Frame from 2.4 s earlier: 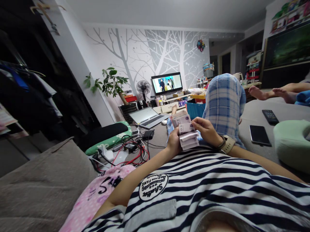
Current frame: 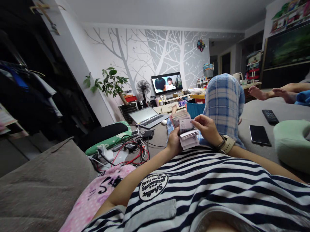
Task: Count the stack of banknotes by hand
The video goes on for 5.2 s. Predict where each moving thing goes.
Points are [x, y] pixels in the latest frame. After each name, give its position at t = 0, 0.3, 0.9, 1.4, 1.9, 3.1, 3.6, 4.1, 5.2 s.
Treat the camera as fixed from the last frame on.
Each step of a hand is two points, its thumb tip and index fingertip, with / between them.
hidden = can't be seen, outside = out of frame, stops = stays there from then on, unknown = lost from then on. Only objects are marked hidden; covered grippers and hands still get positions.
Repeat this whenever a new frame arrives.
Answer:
right hand: [191, 121]/[194, 124] [191, 123]/[194, 125] [193, 121]/[196, 128] [191, 122]/[194, 128] [191, 121]/[196, 126] [193, 121]/[194, 130] [186, 132]/[193, 129] [188, 124]/[195, 127] [191, 123]/[193, 127]

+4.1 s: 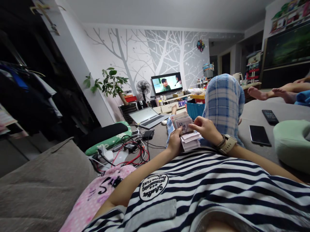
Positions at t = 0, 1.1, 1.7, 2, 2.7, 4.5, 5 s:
stack of banknotes: [186, 131] [185, 130] [185, 130] [186, 130] [186, 130] [189, 124] [189, 123]
left hand: [184, 125]/[185, 124] [180, 125]/[185, 121] [184, 125]/[186, 123] [184, 125]/[186, 123] [182, 123]/[186, 122] [185, 116]/[187, 115] [185, 116]/[189, 115]

